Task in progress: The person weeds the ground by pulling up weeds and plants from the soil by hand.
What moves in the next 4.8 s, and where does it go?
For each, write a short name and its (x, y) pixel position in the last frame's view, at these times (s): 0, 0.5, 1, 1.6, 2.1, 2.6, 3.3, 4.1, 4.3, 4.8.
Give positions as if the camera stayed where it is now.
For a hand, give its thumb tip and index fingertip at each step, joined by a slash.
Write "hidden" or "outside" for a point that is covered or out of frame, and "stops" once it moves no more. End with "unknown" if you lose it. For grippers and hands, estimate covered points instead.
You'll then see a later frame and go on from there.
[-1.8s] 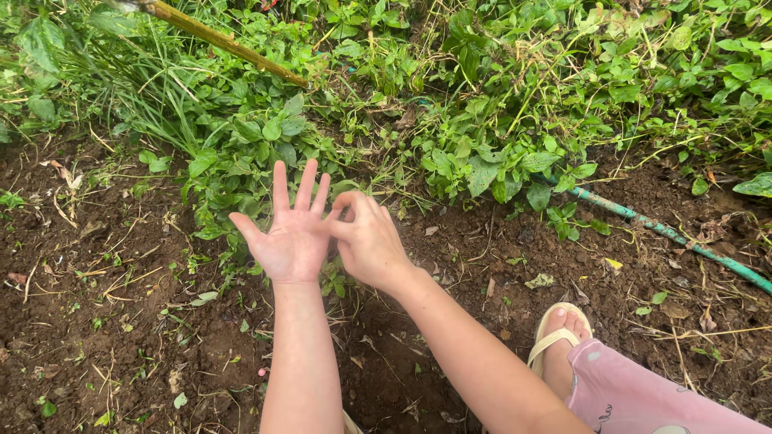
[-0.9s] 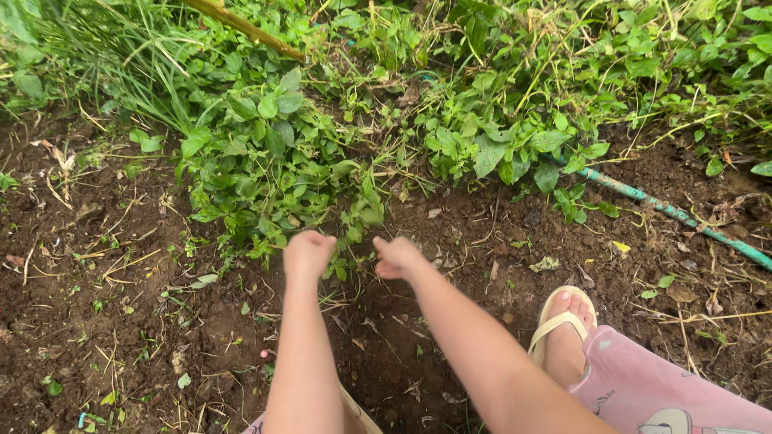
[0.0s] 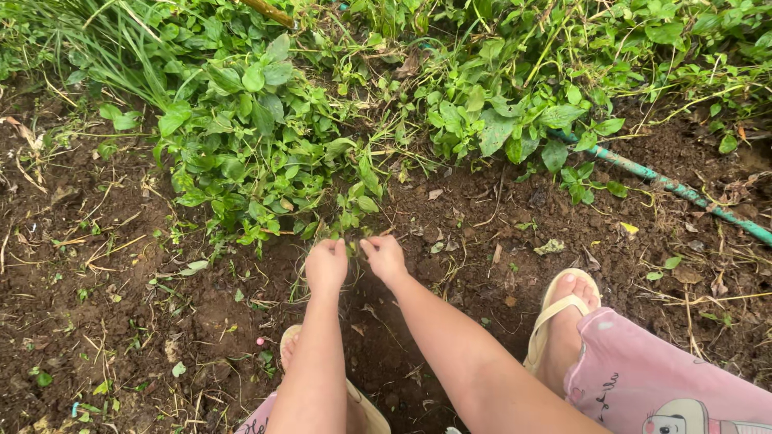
bunch of long-stemmed weeds: (355, 207) (359, 198) (344, 222) (357, 212) (374, 142) (322, 235) (324, 239) (318, 227) (334, 174) (388, 184)
left hand: (341, 240)/(337, 248) (339, 224)/(342, 235) (320, 225)/(321, 225) (307, 215)/(319, 225) (316, 217)/(320, 224) (309, 254)/(314, 250) (321, 256)/(303, 248) (309, 258)/(309, 273) (328, 213)/(328, 212) (325, 217)/(326, 207)
right hand: (363, 242)/(366, 246) (367, 192)/(365, 203) (355, 235)/(353, 219) (363, 228)/(361, 229) (372, 171)/(364, 174) (343, 262)/(339, 256) (344, 268)/(350, 248) (315, 239)/(310, 237) (328, 197)/(325, 197) (388, 196)/(384, 202)

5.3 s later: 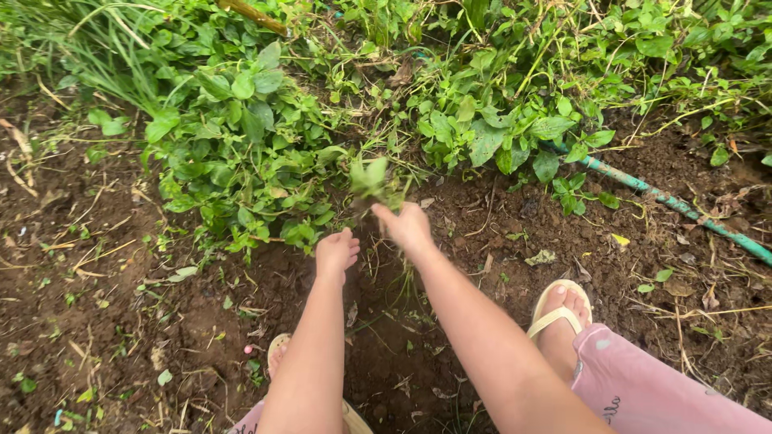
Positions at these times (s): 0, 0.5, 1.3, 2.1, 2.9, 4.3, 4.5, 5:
bunch of long-stemmed weeds: (380, 190) (362, 157) (360, 125) (353, 154) (345, 160) (386, 207) (404, 183) (355, 187)
left hand: (347, 230)/(351, 235) (340, 231)/(342, 236) (334, 205)/(330, 202) (330, 208)/(325, 204) (331, 208)/(331, 204) (346, 212)/(345, 206) (337, 219)/(334, 212) (330, 219)/(331, 215)
right hand: (377, 207)/(385, 215) (372, 172)/(380, 166) (362, 143)/(378, 139) (363, 174)/(368, 172) (357, 174)/(354, 168) (394, 232)/(394, 226) (407, 207)/(408, 208) (351, 209)/(363, 198)

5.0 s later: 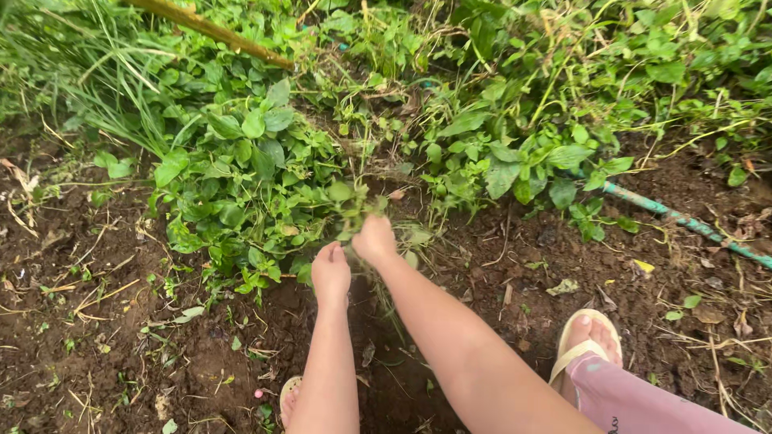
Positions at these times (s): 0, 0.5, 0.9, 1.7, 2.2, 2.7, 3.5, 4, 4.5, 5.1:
bunch of long-stemmed weeds: (362, 215) (350, 202) (360, 200) (374, 219) (387, 217) (418, 217) (424, 210) (435, 208) outside hidden
left hand: (338, 249)/(338, 244) (331, 248)/(333, 245) (332, 247)/(334, 246) (343, 245)/(347, 246) (340, 241)/(345, 241) (341, 239)/(344, 238) (386, 228)/(387, 221) (372, 231)/(380, 234) (181, 64)/outside (309, 209)/(304, 197)
right hand: (358, 237)/(370, 225) (358, 230)/(361, 218) (373, 227)/(373, 220) (366, 252)/(388, 242) (399, 235)/(402, 227) (413, 237)/(421, 226) (424, 233)/(419, 218) (418, 233)/(428, 209) outside (338, 157)/(342, 143)

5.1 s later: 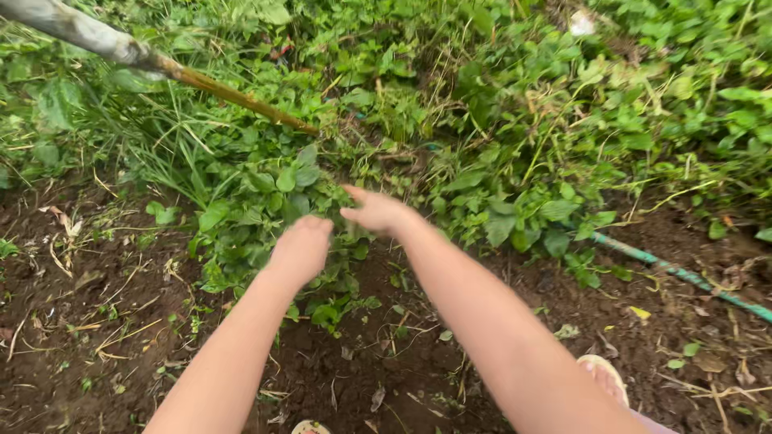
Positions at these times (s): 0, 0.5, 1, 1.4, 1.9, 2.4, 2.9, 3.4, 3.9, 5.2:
bunch of leafy green weeds: (344, 271) (344, 271) (320, 281) (345, 283) (347, 313) (356, 276) (348, 317) (345, 313) (360, 296) (299, 297)
left hand: (322, 243)/(318, 232) (277, 278)/(288, 268) (291, 296)/(292, 287) (294, 261)/(287, 273) (279, 231)/(281, 254) (202, 231)/(267, 227) (241, 242)/(292, 281) (255, 248)/(294, 282) (256, 253)/(279, 283) (262, 287)/(267, 296)
right hand: (350, 197)/(353, 185) (352, 253)/(352, 251) (310, 281)/(314, 290) (329, 286)/(340, 277) (335, 295)/(336, 295) (356, 242)/(355, 244) (330, 321)/(345, 323) (329, 320)/(337, 318) (348, 278)/(343, 284) (309, 272)/(291, 277)

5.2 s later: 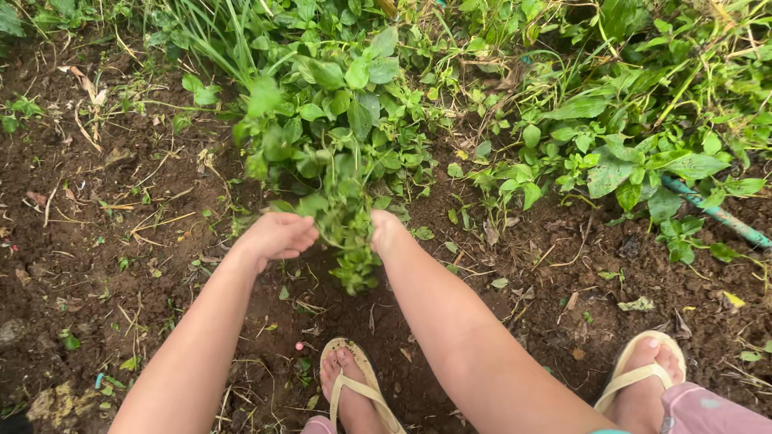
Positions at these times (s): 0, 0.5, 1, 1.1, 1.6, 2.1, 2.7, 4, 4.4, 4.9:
bunch of leafy green weeds: (347, 235) (351, 250) (355, 262) (354, 263) (419, 261) (440, 225) (433, 241) hidden hidden hidden
left hand: (309, 218)/(313, 228) (309, 201)/(317, 220) (312, 216)/(319, 236) (314, 217)/(320, 238) (325, 181)/(312, 203) (325, 139)/(377, 156) (347, 137)/(397, 155) (304, 185)/(309, 185) (287, 192)/(286, 192) (229, 172)/(237, 180)
right hand: (357, 205)/(337, 208) (363, 220)/(358, 222) (367, 223)/(372, 225) (366, 223)/(374, 224) (419, 211)/(417, 211) (477, 205)/(478, 195) (467, 226)/(463, 209) (375, 197)/(370, 198) (334, 200)/(335, 173) (342, 191)/(342, 184)

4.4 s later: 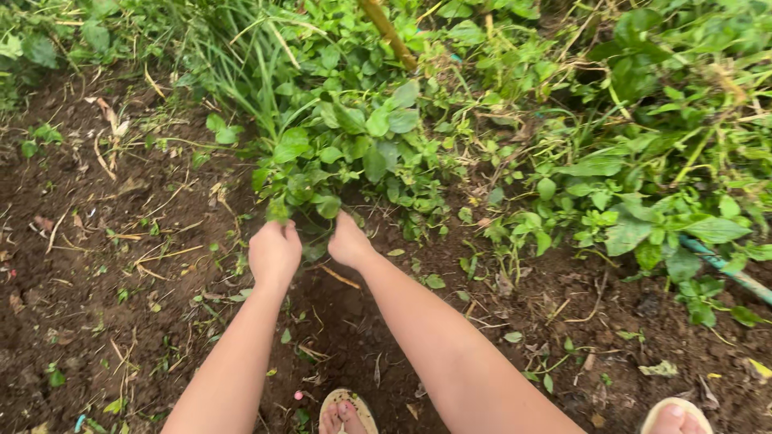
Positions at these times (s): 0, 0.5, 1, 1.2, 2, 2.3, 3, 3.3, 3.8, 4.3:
handful of small weed sprigs: hidden hidden hidden hidden hidden (417, 199) (443, 212) (461, 219) (413, 238) (458, 225)
left hand: (290, 225)/(289, 224) (236, 203)/(243, 210) (283, 208)/(291, 212) (307, 246)/(303, 257) (360, 216)/(368, 226) (379, 219)/(384, 231) (382, 216)/(386, 226) (383, 220)/(386, 228) (381, 220)/(385, 230) (386, 221)/(391, 232)
right hand: (334, 235)/(337, 209) (343, 227)/(343, 220) (356, 198)/(349, 202) (337, 232)/(332, 210) (422, 216)/(425, 206) (420, 217)/(423, 211) (437, 209)/(438, 221) (454, 218)/(446, 231) (420, 249)/(416, 237) (451, 224)/(464, 221)

